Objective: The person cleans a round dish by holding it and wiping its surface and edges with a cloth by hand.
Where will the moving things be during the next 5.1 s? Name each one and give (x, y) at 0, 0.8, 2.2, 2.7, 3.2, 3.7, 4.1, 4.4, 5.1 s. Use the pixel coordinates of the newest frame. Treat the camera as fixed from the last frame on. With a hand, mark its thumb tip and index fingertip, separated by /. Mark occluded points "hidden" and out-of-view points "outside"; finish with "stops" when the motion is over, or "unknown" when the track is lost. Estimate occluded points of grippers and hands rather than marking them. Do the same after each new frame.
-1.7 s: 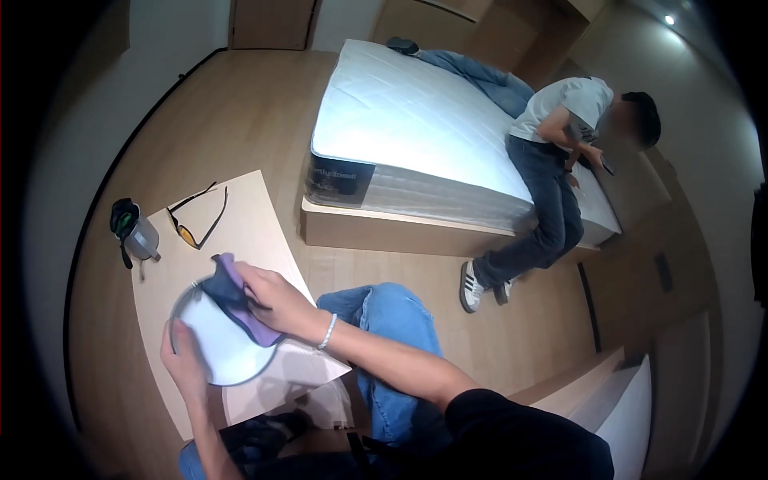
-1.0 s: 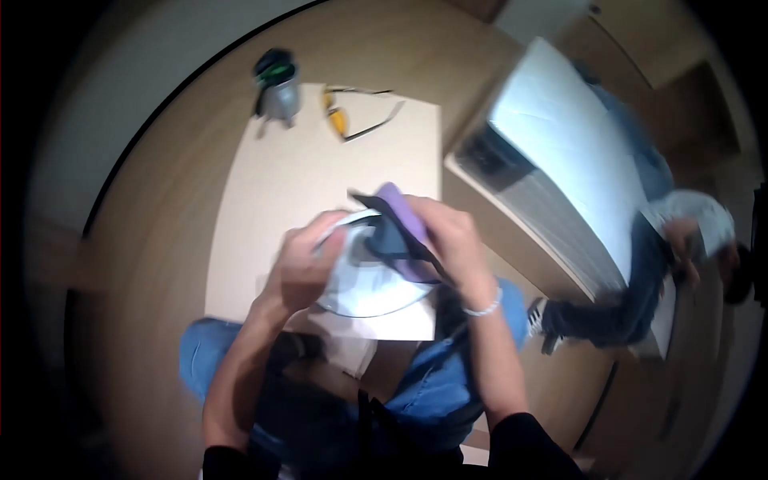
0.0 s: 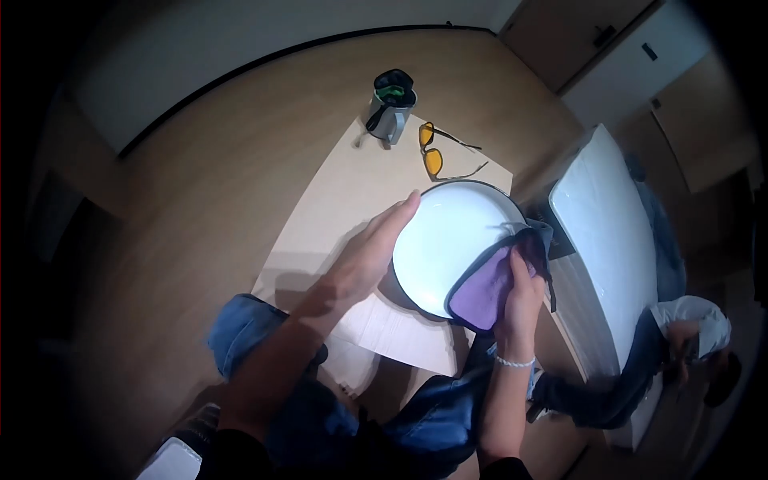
white round dish with dark rim: (461, 248) (442, 264) (409, 266) (443, 227) (421, 253) (447, 219) (441, 227) (432, 240) (444, 220)
purple and gray cloth: (498, 278) (480, 270) (455, 241) (485, 244) (477, 244) (480, 250) (478, 248) (473, 258) (466, 255)
left hand: (398, 196)/(416, 211) (438, 262)/(437, 245) (415, 215)/(406, 232) (377, 191)/(399, 207) (410, 192)/(417, 214) (381, 176)/(403, 186) (388, 180)/(403, 198) (413, 194)/(414, 208) (370, 176)/(385, 186)
right hand: (510, 252)/(507, 242) (465, 276)/(473, 248) (441, 253)/(446, 216) (490, 216)/(494, 200) (468, 239)/(471, 214) (502, 212)/(502, 205) (514, 210)/(497, 200) (483, 222)/(482, 210) (498, 220)/(497, 208)

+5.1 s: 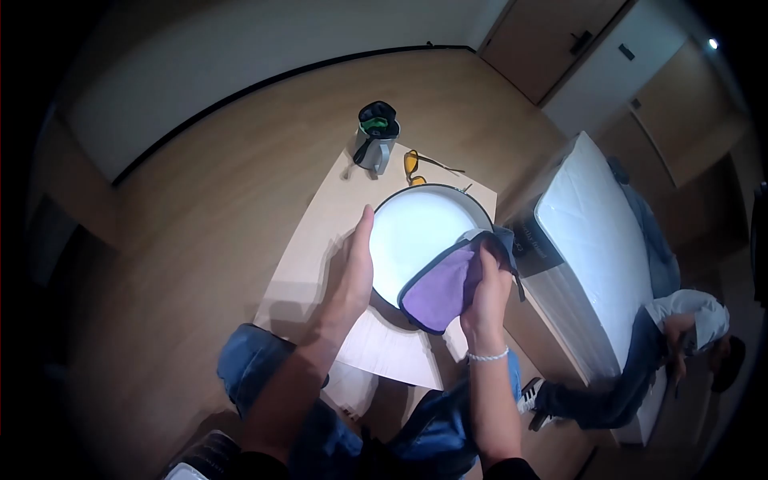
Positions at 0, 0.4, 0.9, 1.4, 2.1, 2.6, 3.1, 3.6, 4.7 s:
white round dish with dark rim: (431, 248) (426, 249) (420, 248) (421, 255) (423, 273) (420, 279) (418, 277) (423, 275) (423, 272)
purple and gray cloth: (454, 280) (447, 285) (447, 283) (446, 288) (465, 288) (466, 291) (462, 291) (459, 290) (451, 296)
left hand: (359, 212)/(374, 218) (358, 209)/(375, 216) (352, 209)/(369, 214) (363, 208)/(381, 224) (404, 238)/(415, 242) (389, 240)/(403, 257) (394, 245)/(406, 260) (400, 249)/(410, 257) (385, 231)/(397, 235)
right hand: (482, 245)/(481, 233) (481, 246)/(474, 238) (494, 252)/(473, 237) (489, 254)/(472, 243) (484, 263)/(477, 244) (463, 280)/(472, 256) (466, 279)/(472, 258) (465, 279)/(471, 255) (470, 271)/(475, 249)

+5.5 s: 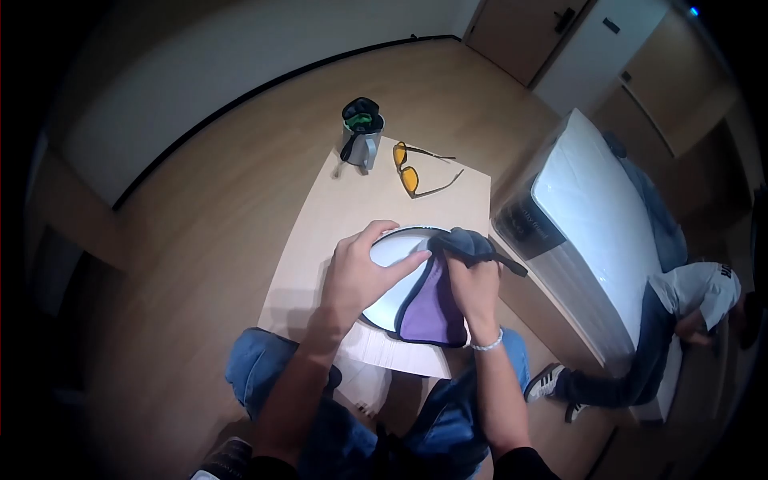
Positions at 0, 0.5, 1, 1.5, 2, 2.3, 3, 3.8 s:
left hand: (417, 250)/(395, 230) (400, 248)/(391, 244) (406, 247)/(395, 245) (407, 254)/(391, 249) (405, 252)/(395, 250) (408, 257)/(395, 253) (404, 262)/(396, 254) (414, 257)/(402, 251)
right hand: (450, 245)/(454, 235) (447, 250)/(446, 236) (450, 250)/(447, 235) (438, 255)/(443, 241) (438, 255)/(442, 238) (436, 261)/(440, 244) (425, 263)/(437, 255) (442, 253)/(442, 239)

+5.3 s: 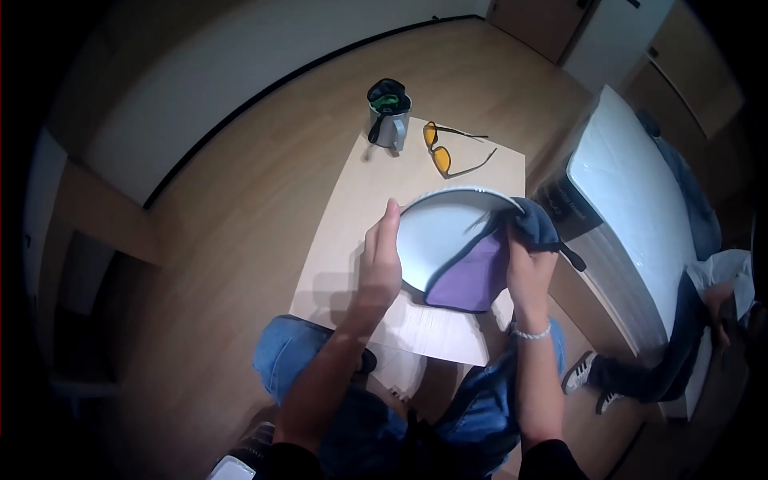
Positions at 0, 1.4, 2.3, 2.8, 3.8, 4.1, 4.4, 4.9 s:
white round dish with dark rim: (454, 240) (459, 241) (458, 276) (455, 300) (449, 266) (446, 263) (456, 254) (447, 274)
purple and gray cloth: (488, 260) (494, 267) (494, 230) (475, 286) (492, 264) (494, 261) stops
left hand: (381, 203)/(405, 209) (397, 209)/(444, 210) (418, 221)/(461, 236) (429, 243)/(470, 256) (430, 240)/(434, 248) (430, 233)/(432, 235) (413, 232)/(419, 223) (432, 252)/(438, 240)
right hand: (510, 226)/(509, 207) (515, 229)/(514, 214) (498, 233)/(479, 223) (456, 239)/(459, 237) (499, 239)/(498, 233) (503, 238)/(501, 229) (506, 234)/(502, 229) (489, 267)/(486, 242)

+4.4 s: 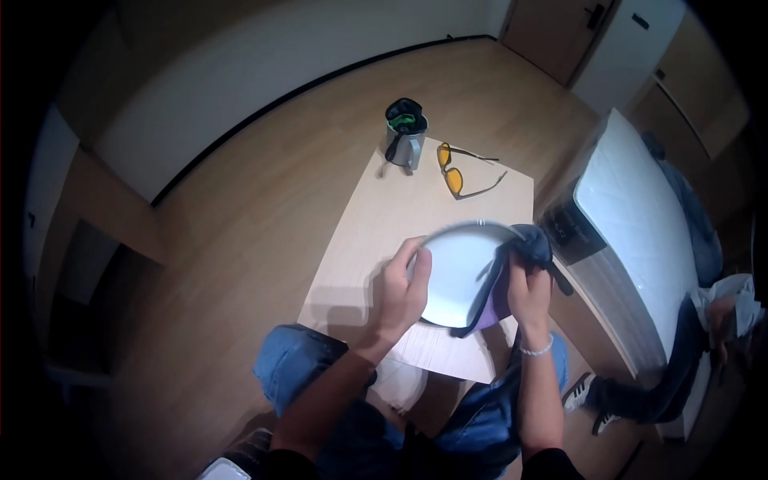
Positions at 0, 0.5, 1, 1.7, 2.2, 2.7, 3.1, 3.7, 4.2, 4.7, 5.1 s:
white round dish with dark rim: (466, 274) (457, 292) (461, 287) (452, 279) (453, 285) (462, 276) (466, 297) (591, 248) (493, 261) (456, 281) (459, 271)
purple and gray cloth: (504, 276) (500, 277) (510, 276) (499, 278) (477, 297) (519, 280) (513, 293) (526, 283) (515, 295) (501, 292) (497, 290)
left hand: (427, 250)/(432, 241) (445, 271)/(450, 259) (420, 268)/(431, 268) (391, 244)/(422, 263) (449, 269)/(447, 267) (383, 249)/(423, 252) (424, 253)/(431, 283) (451, 258)/(463, 255) (433, 250)/(453, 243) (446, 259)/(438, 255) (439, 258)/(432, 245)
right hand: (514, 256)/(511, 251) (496, 286)/(495, 262) (495, 288)/(504, 258) (497, 280)/(499, 254) (478, 298)/(480, 272) (518, 273)/(522, 255) (509, 276)/(507, 251) (561, 251)/(546, 238) (527, 242)/(513, 241) (508, 258)/(508, 243) (515, 256)/(517, 241)

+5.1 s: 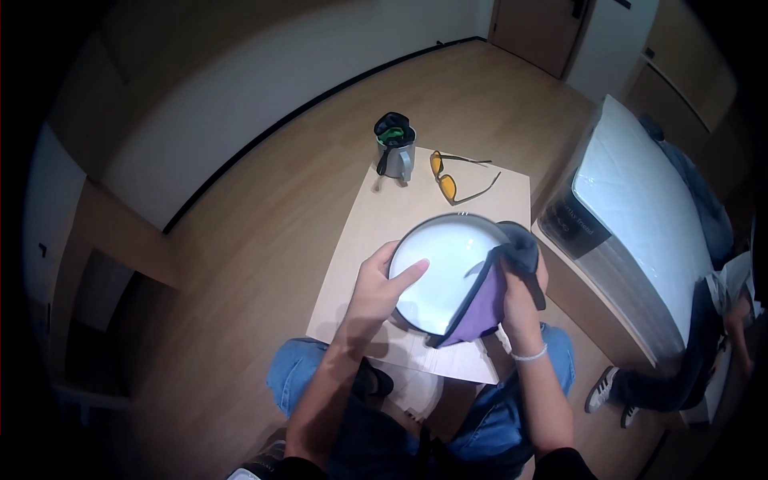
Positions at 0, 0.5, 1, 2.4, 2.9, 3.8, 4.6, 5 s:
white round dish with dark rim: (449, 274) (481, 239) (455, 280) (463, 280) (452, 286) (460, 291) (468, 296) (459, 285)
purple and gray cloth: (490, 289) (507, 283) (501, 296) (508, 294) (497, 290) (497, 296) (500, 301) (505, 292)
left hand: (426, 262)/(422, 251) (448, 280)/(437, 262) (420, 262)/(407, 248) (386, 247)/(415, 251) (421, 266)/(422, 245) (400, 271)/(422, 273) (437, 285)/(442, 271) (411, 258)/(427, 264)
right hand: (504, 254)/(506, 238) (532, 246)/(521, 237) (507, 270)/(501, 260) (517, 263)/(517, 251) (498, 274)/(504, 246) (513, 280)/(520, 248) (510, 263)/(513, 249) (522, 269)/(527, 247)

